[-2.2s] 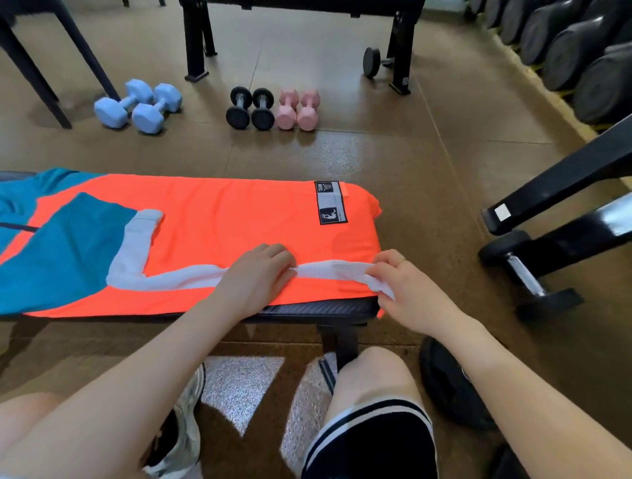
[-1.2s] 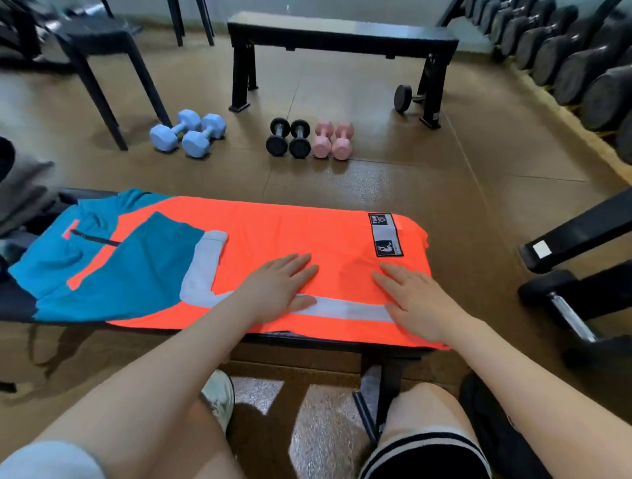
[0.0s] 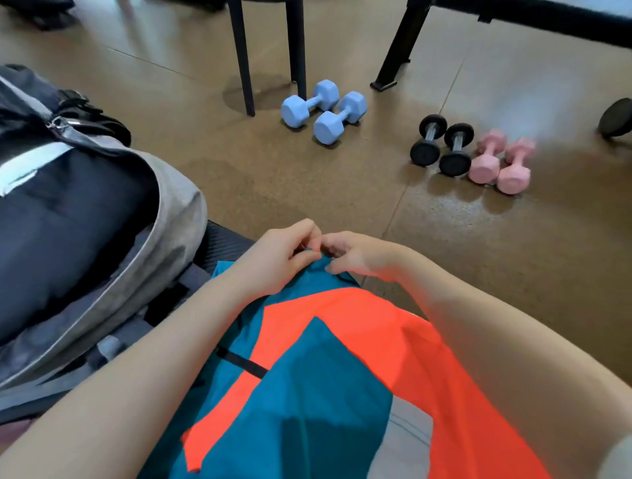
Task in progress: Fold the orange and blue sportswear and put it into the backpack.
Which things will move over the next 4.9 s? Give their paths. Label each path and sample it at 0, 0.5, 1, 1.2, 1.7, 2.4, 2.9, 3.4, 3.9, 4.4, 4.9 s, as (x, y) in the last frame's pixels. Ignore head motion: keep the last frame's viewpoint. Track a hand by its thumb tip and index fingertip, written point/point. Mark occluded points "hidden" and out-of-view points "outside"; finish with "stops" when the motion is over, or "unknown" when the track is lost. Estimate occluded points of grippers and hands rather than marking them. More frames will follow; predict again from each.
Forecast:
orange and blue sports shirt: (365, 395) (396, 435) outside outside (434, 470) outside outside outside outside outside outside
left hand: (318, 255)/(314, 251) (298, 268)/(306, 268) (314, 344)/(301, 323) (315, 369)/(345, 334) (298, 365)/(284, 312) (494, 358)/(472, 354) (448, 361)/(453, 350) (620, 466)/(607, 448) outside (492, 384)/(486, 379) outside/(564, 391)
right hand: (332, 275)/(310, 270) (430, 270)/(441, 269) (342, 390)/(320, 363) (483, 354)/(434, 317) (457, 372)/(454, 365) (513, 352)/(488, 341) outside outside outside outside outside

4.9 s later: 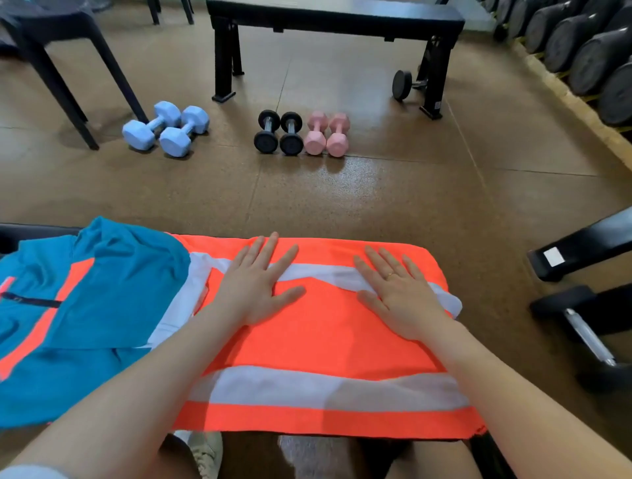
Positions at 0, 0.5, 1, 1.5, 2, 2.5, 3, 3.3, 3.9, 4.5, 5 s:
orange and blue sports shirt: (227, 331) (227, 331) (258, 329) (270, 324) (255, 327) (276, 337) (289, 341) (279, 331) (328, 330) (196, 331) (131, 334)
left hand: (301, 289)/(295, 241) (404, 336)/(392, 321) (468, 461)/(466, 410) (485, 374)/(476, 358) (420, 323)/(423, 334) (460, 370)/(456, 342) (456, 391)/(453, 352) (482, 407)/(481, 372) (484, 339)/(471, 335) (103, 365)/(99, 346) outside
right hand: (363, 293)/(354, 252) (449, 301)/(436, 284) (461, 295)/(447, 287) (425, 279)/(419, 283) (418, 251)/(417, 232) (451, 352)/(439, 328) (458, 299)/(457, 296) (426, 267)/(409, 257) (444, 238)/(450, 229) (217, 230)/(202, 237) (91, 239)/(93, 239)

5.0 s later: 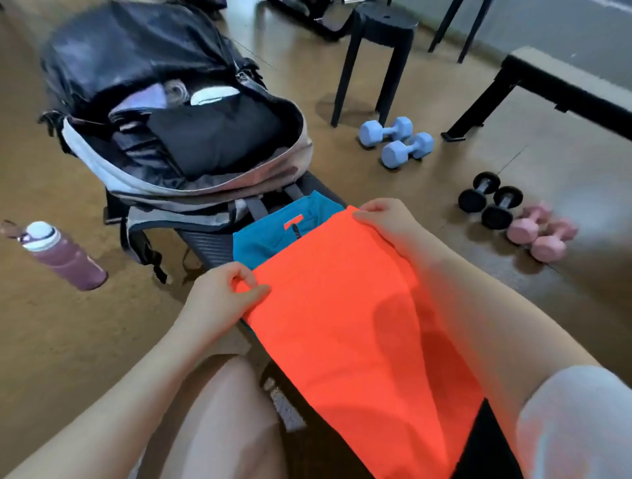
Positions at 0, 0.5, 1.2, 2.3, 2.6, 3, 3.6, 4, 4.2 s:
orange and blue sports shirt: (346, 321) (331, 304) (346, 313) outside (457, 425) (416, 384) (418, 377) (435, 377) (429, 385)
left hand: (272, 280)/(255, 290) (243, 253)/(234, 254) (354, 348)/(319, 279) outside (360, 401)/(375, 380) (398, 376)/(385, 339) (424, 473)/(393, 336) (369, 377)/(360, 349) (359, 400)/(356, 369)
right hand: (354, 219)/(354, 220) (346, 189)/(343, 186) (396, 261)/(398, 237) outside (516, 270)/(518, 273) (416, 305)/(406, 279) (444, 300)/(443, 270) outside/(378, 429) outside/(389, 451)

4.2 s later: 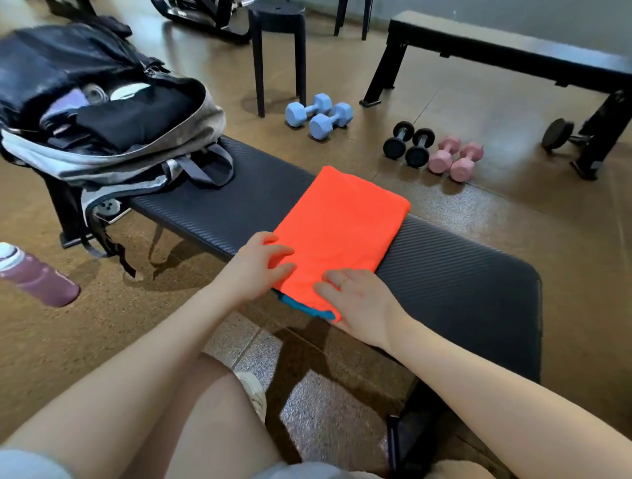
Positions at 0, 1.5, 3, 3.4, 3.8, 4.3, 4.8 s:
orange and blue sports shirt: (336, 237) (370, 241) (366, 209) (364, 238) (358, 237) (336, 150) outside
left hand: (294, 266)/(291, 252) (355, 235)/(342, 216) (348, 196)/(344, 188) (366, 269)/(363, 253) (374, 211)/(363, 198) (335, 154)/(348, 139) outside
right hand: (327, 327)/(320, 288) (391, 224)/(386, 212) (402, 204)/(404, 189) (402, 254)/(408, 272) (373, 245)/(388, 241) (360, 175)/(363, 154) outside

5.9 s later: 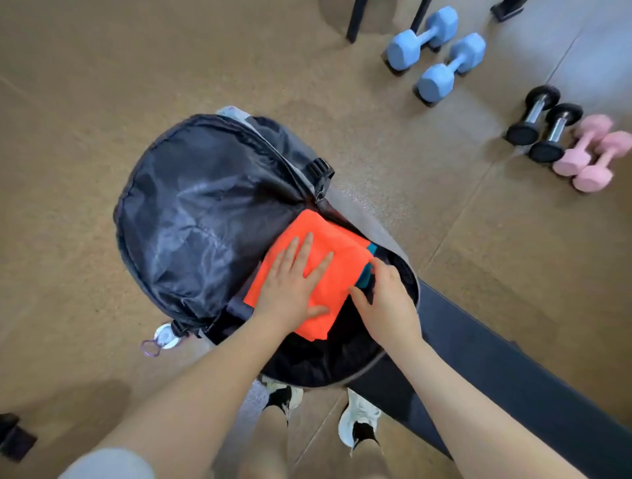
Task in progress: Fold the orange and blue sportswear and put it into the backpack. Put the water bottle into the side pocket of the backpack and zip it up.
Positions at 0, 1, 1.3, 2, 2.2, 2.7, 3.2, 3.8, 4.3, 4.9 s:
orange and blue sports shirt: (316, 272) (268, 307) (268, 307) hidden hidden hidden hidden hidden hidden hidden
gray and black backpack: (257, 247) (288, 253) (279, 254) (276, 231) (274, 220) (340, 206) stops
purple water bottle with white lid: (166, 337) (166, 337) (166, 337) (166, 337) (166, 337) (166, 337) (188, 326) (92, 341) (249, 288) (344, 229)
left hand: (328, 306)/(334, 248) (128, 240)/(112, 241) (110, 239)/(97, 228) (294, 424)/(289, 380) (240, 419)/(238, 384) outside (108, 369)/(109, 360) outside (119, 392)/(123, 264) (292, 258)/(324, 193)
right hand: (348, 286)/(369, 254) (206, 236)/(199, 219) (190, 229)/(185, 213) (391, 336)/(410, 359) (398, 357)/(394, 360) (107, 392)/(100, 409) (172, 349)/(159, 320) (12, 390)/(49, 332) (220, 403)/(249, 312) (401, 221)/(424, 170)

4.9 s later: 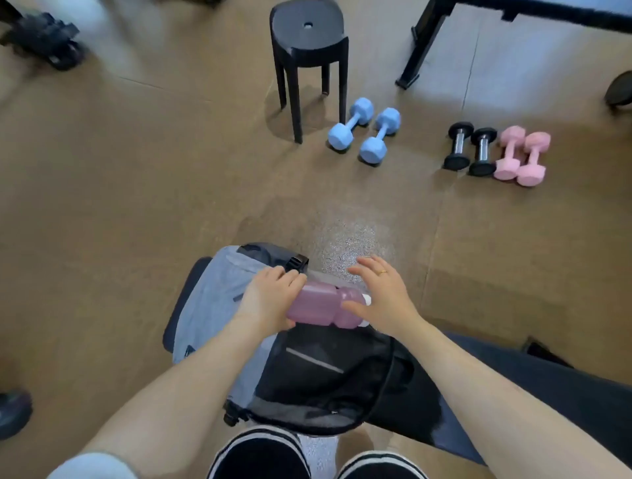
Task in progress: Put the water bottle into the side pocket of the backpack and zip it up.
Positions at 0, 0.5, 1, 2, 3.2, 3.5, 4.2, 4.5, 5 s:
gray and black backpack: (286, 341) (285, 349) (283, 352) (271, 358) (271, 347) stops
purple water bottle with white lid: (321, 304) (343, 266) (348, 273) (343, 261) (314, 260) (311, 263) (308, 259) (319, 261) (319, 261)
left hand: (284, 342)/(293, 294) (299, 251)/(297, 236) (300, 264)/(295, 249) (301, 262)/(294, 250) (302, 246)/(296, 250) (302, 245)/(299, 249) (308, 257)/(304, 253) (330, 288)/(322, 258) (297, 277)/(302, 261)
right hand: (338, 301)/(346, 263) (325, 278)/(329, 241) (331, 283)/(333, 251) (325, 270)/(335, 243) (282, 270)/(298, 252) (326, 287)/(340, 276) (357, 302)/(357, 309) (336, 310)/(326, 306) (331, 335)/(323, 327)

